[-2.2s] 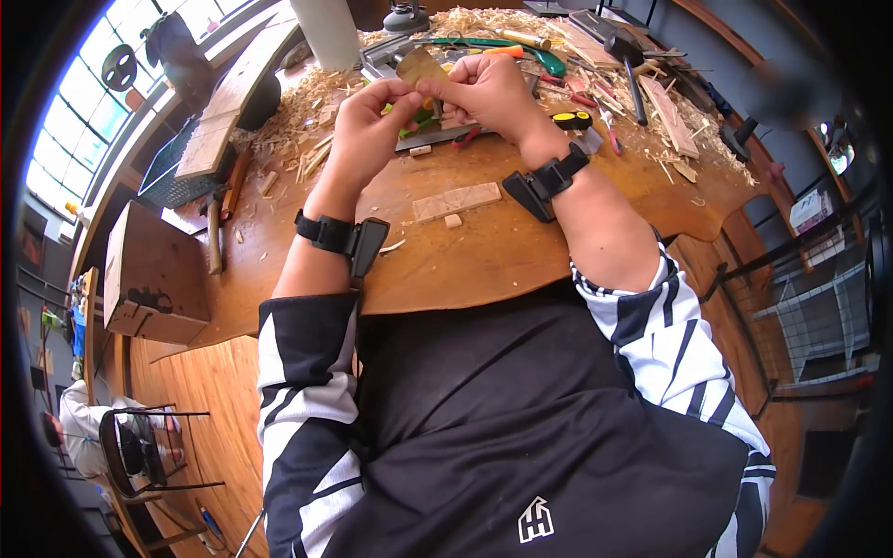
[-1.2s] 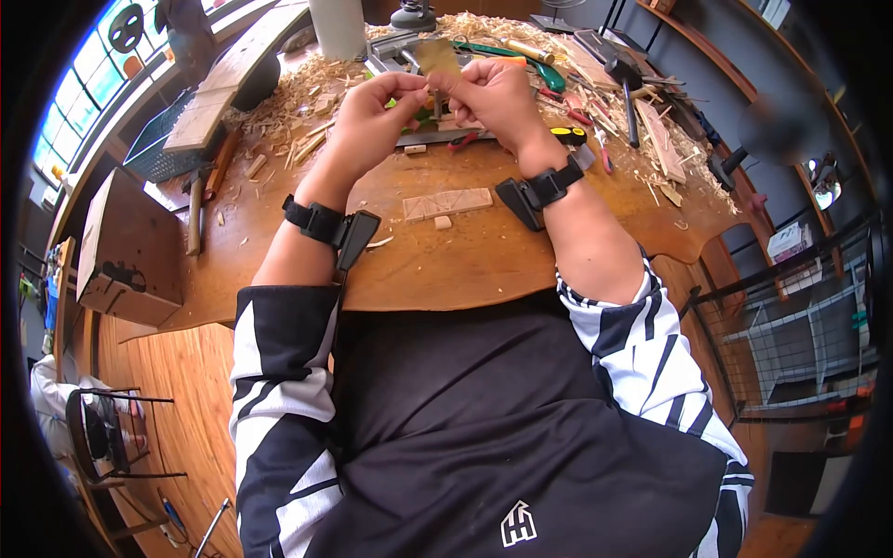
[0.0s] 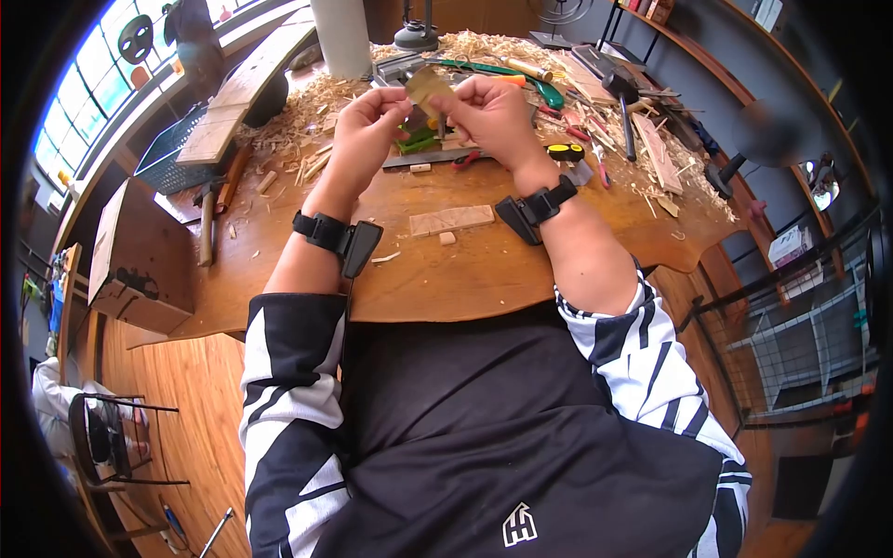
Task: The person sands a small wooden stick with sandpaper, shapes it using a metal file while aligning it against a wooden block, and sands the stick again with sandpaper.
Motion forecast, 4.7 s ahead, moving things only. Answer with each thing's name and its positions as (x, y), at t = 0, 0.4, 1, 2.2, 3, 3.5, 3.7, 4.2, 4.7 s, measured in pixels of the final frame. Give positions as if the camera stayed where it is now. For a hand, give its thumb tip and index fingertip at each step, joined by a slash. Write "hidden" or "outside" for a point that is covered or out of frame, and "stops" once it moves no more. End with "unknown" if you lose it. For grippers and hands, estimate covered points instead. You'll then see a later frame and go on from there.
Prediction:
small piece of yellow sandpaper: (427, 86) (424, 94) (454, 68) (436, 78) (431, 85) (443, 82) stops
small thin wooden stick: hidden hidden (432, 97) (409, 89) (421, 96) (428, 101) hidden hidden hidden
left hand: (408, 102)/(413, 95) (419, 112)/(426, 107) (426, 114)/(431, 112) (407, 92)/(414, 95) (425, 110)/(432, 111) stops
right hand: (437, 93)/(450, 102) (439, 94)/(449, 101) (455, 82)/(466, 94) (441, 88)/(448, 99) (438, 96)/(448, 103) stops

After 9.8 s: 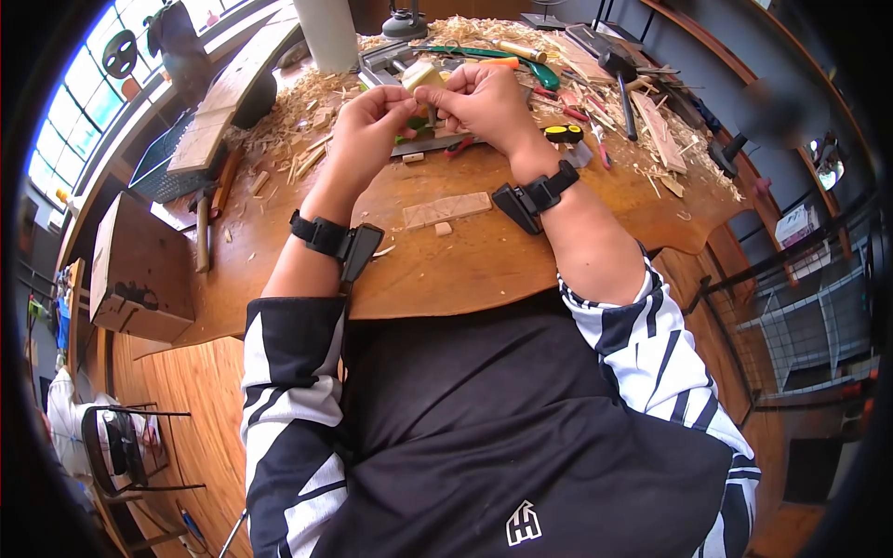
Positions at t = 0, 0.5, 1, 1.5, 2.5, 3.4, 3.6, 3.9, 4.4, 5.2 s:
small piece of yellow sandpaper: (421, 77) (422, 77) (458, 48) (418, 76) (432, 65) (430, 66) (435, 62) (419, 80) (431, 65) (428, 68)
right hand: (421, 88)/(440, 95) (421, 86)/(439, 94) (447, 62)/(463, 75) (420, 85)/(438, 94) stops

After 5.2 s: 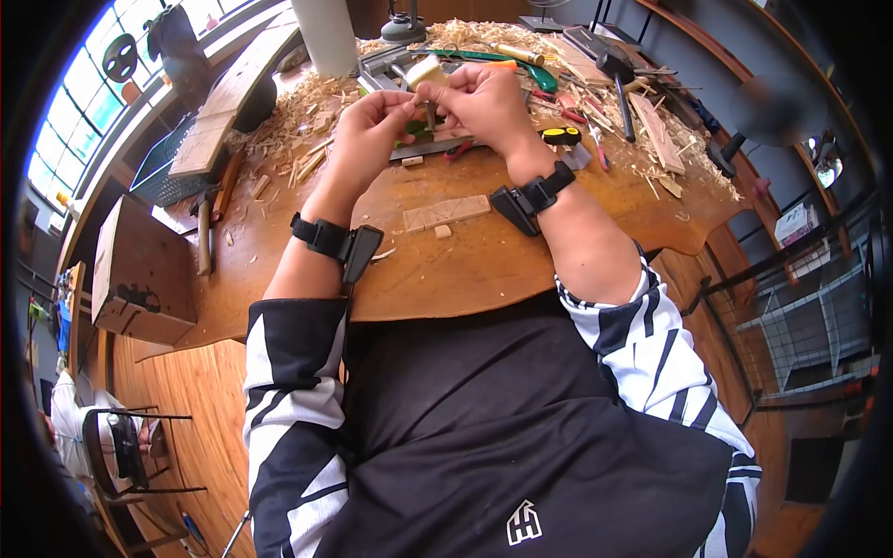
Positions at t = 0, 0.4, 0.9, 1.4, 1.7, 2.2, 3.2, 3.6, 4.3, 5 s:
small piece of yellow sandpaper: (426, 73) (426, 73) (480, 39) (427, 68) (418, 84) (448, 59) (425, 77) (427, 75) stops
right hand: (422, 88)/(438, 99) (421, 92)/(437, 101) (464, 51)/(475, 66) (421, 88)/(435, 92) (419, 95)/(432, 96) (428, 75)/(435, 84) (421, 95)/(425, 93) (420, 93)/(423, 94) (421, 92)/(433, 98) (420, 91)/(434, 107)

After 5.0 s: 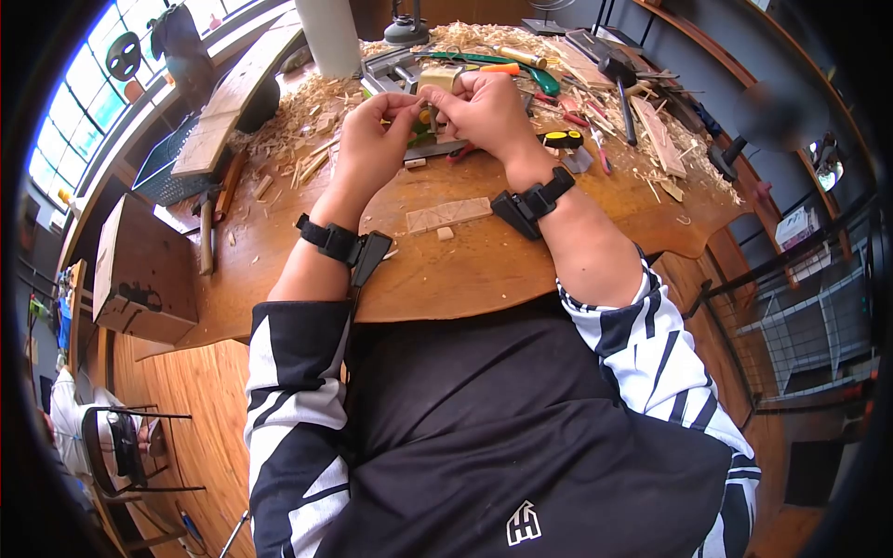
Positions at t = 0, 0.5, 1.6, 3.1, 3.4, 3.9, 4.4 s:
small piece of yellow sandpaper: (437, 80) (435, 84) (445, 66) (450, 62) (432, 72) (438, 83) (452, 69)
right hand: (424, 93)/(437, 109) (423, 94)/(434, 107) (427, 85)/(437, 95) (438, 71)/(442, 80) (427, 80)/(442, 79) (422, 88)/(425, 81) (437, 72)/(435, 74)

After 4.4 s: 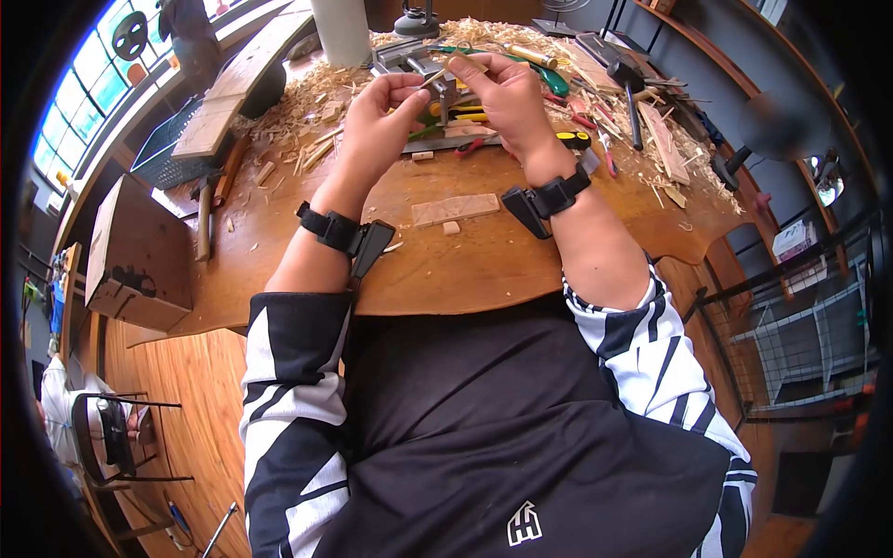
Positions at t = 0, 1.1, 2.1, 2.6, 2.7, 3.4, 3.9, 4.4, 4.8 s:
small piece of yellow sandpaper: (467, 63) (471, 62) (452, 70) (441, 71) (437, 71) (435, 76) (443, 76) (446, 73) (450, 69)
small thin wooden stick: (431, 80) (410, 75) (411, 66) (423, 68) (420, 68) (424, 61) (430, 73) (432, 78) (434, 81)
left hand: (423, 88)/(424, 87) (399, 72)/(405, 74) (412, 76)/(417, 73) (424, 84)/(424, 76) (422, 83)/(422, 76) (421, 79)/(420, 75) (427, 91)/(426, 88) stops
right hand: (453, 65)/(450, 66) (456, 62)/(454, 66) (448, 67)/(443, 73) (446, 68)/(440, 73) (442, 70)/(438, 75) (437, 77)/(433, 78) (435, 83)/(438, 80) (440, 78)/(444, 79) (441, 78)/(448, 88)

